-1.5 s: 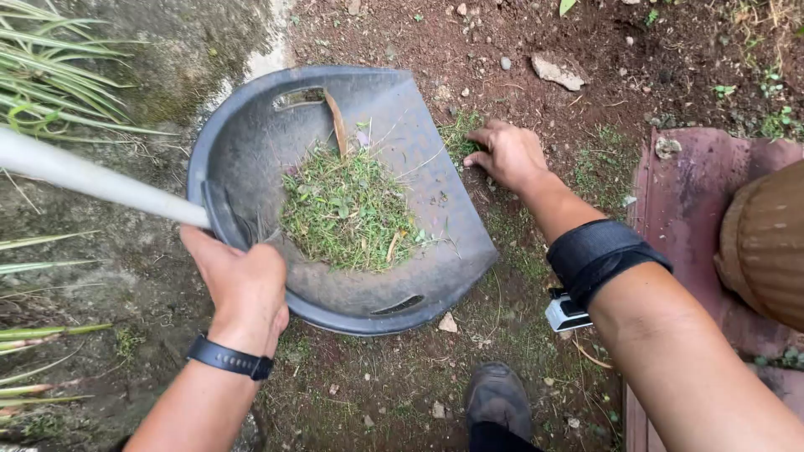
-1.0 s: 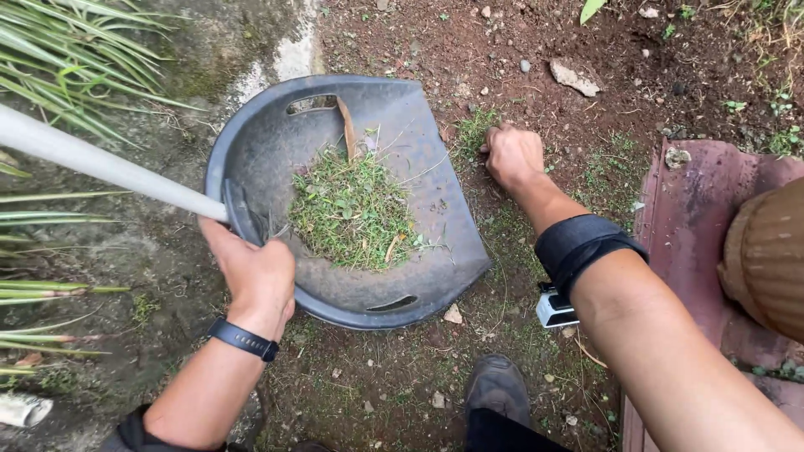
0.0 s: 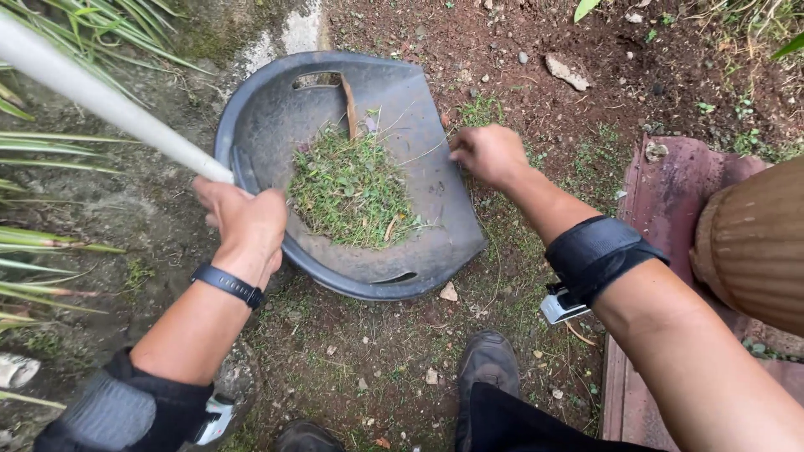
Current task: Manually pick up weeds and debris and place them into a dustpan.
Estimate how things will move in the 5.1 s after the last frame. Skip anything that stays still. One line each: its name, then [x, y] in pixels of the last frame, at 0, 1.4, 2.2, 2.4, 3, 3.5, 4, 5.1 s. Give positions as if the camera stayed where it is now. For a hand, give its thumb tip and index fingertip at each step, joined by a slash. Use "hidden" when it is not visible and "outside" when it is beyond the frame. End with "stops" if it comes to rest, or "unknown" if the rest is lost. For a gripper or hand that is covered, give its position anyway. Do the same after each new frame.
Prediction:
left hand: [271, 199]/[212, 177] [274, 197]/[216, 171] [272, 190]/[214, 172] [270, 193]/[215, 170] [277, 184]/[215, 165] [282, 188]/[230, 174] [282, 185]/[229, 169] [278, 177]/[222, 159]
right hand: [452, 158]/[457, 150] [473, 133]/[469, 134] [470, 139]/[463, 140] [465, 144]/[459, 133] [459, 134]/[466, 132] [501, 127]/[496, 128] [507, 118]/[517, 108] [475, 114]/[487, 97]

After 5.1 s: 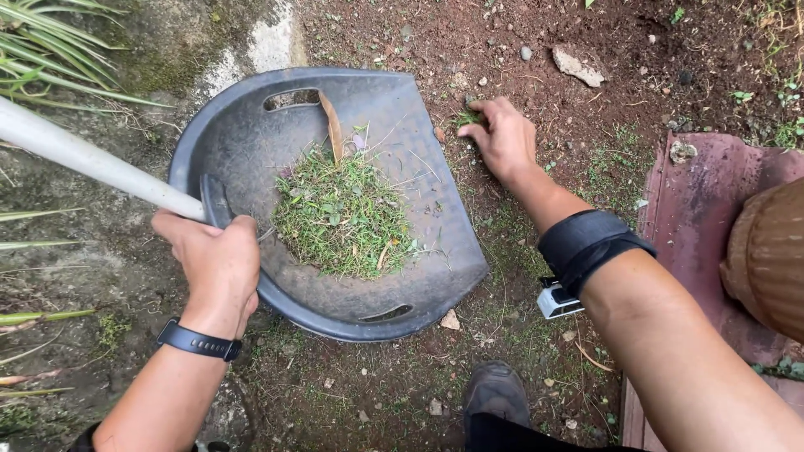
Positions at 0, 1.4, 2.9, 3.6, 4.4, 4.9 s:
right hand: [460, 130]/[473, 112] [472, 98]/[472, 92] [511, 123]/[515, 109] [480, 134]/[486, 127] [495, 111]/[489, 104] [486, 106]/[485, 107]

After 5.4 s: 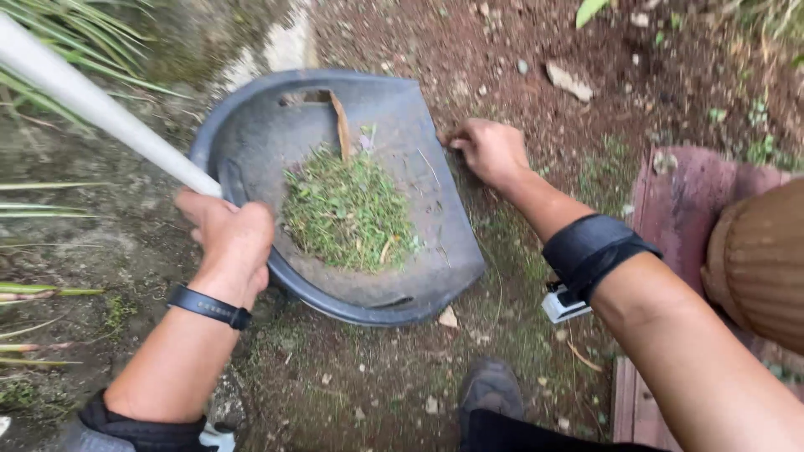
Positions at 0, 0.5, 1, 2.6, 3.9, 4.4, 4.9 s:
dark gray dustpan with long white handle: [333, 197] [330, 203] [329, 196] [445, 220] hidden hidden [586, 110]
left hand: [257, 213]/[198, 190] [254, 228]/[195, 199] [262, 218]/[195, 193] [355, 198]/[329, 140] [354, 184]/[335, 189] [318, 164]/[302, 173] [337, 158]/[332, 162]
right hand: [455, 140]/[457, 132] [479, 121]/[478, 122] [477, 107]/[482, 107] [416, 114]/[437, 84] unknown

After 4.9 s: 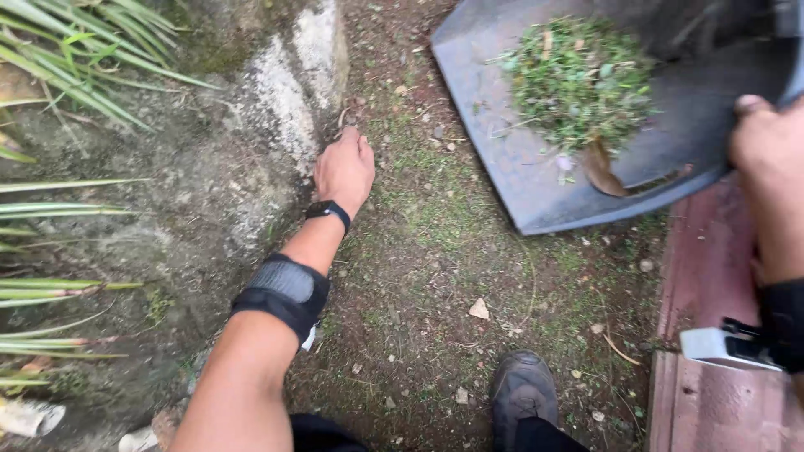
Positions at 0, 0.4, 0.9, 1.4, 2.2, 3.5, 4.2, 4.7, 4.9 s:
dark gray dustpan with long white handle: [616, 94] [567, 101] [455, 187] [470, 215] [464, 122] [472, 139] [402, 150] stops
left hand: [363, 138]/[356, 143] [463, 147]/[449, 157] [431, 146]/[457, 117] [405, 152]/[412, 106] [366, 128]/[370, 110] [413, 161]/[375, 74] [341, 170]/[295, 91] [343, 174]/[293, 112] [342, 174]/[302, 102]
right hand: [757, 108]/[787, 100] [702, 83]/[733, 75] [570, 98]/[584, 73] [490, 120]/[487, 64] [664, 182]/[670, 177] [638, 142]/[638, 147] [575, 186]/[583, 171] [574, 149]/[574, 148] [490, 163]/[479, 149]

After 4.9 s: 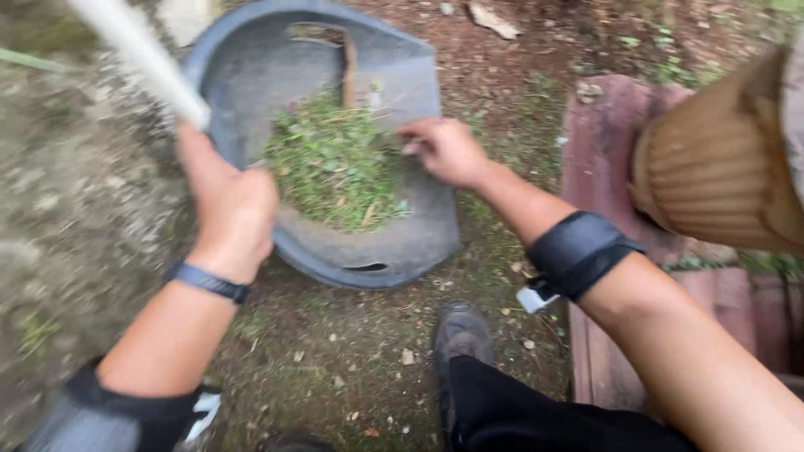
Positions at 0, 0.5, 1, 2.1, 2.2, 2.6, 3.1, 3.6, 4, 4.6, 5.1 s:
dark gray dustpan with long white handle: [324, 144] [325, 132] [331, 120] [328, 136] [325, 136] [324, 142] [327, 138] [350, 132] [349, 131] [333, 141] [329, 141]
left hand: [261, 177]/[196, 99] [271, 169]/[206, 84] [288, 158]/[231, 79] [272, 166]/[207, 92] [269, 168]/[205, 94] [264, 167]/[203, 100] [265, 159]/[204, 91] [290, 158]/[232, 78] [289, 161]/[224, 83] [264, 164]/[193, 93] [265, 164]/[198, 86]
right hand: [415, 147]/[401, 133] [562, 100]/[557, 102] [570, 86]/[562, 85] [505, 107]/[507, 107] [491, 119]/[494, 117] [484, 120]/[486, 122] [443, 132]/[455, 127] [533, 138]/[532, 139] [502, 117]/[503, 117] [436, 96]/[436, 80] [464, 118]/[459, 117]

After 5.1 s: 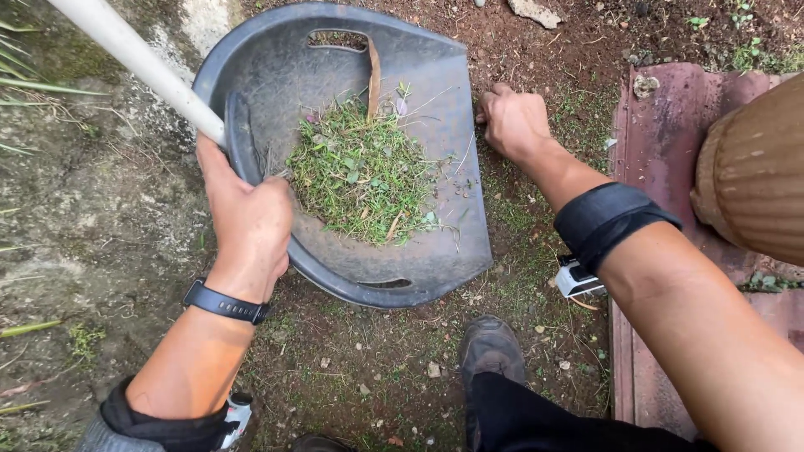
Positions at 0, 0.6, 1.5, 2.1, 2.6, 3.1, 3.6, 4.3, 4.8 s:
dark gray dustpan with long white handle: [343, 154] [353, 156] [360, 153] [348, 163] [333, 161] [329, 161] [332, 152] [356, 143] [351, 135]
left hand: [278, 182]/[210, 105] [287, 178]/[222, 103] [301, 177]/[239, 104] [272, 188]/[216, 122] [257, 178]/[172, 109] [256, 193]/[179, 110] [261, 185]/[184, 106] [277, 181]/[210, 87] [293, 177]/[218, 99]
right hand: [493, 117]/[487, 116] [414, 150]/[403, 121] [547, 92]/[544, 95] [445, 106]/[445, 102] [508, 167]/[505, 160] [487, 164]/[484, 165] [482, 175]/[474, 166] [569, 137]/[557, 137] [599, 176]/[601, 167]

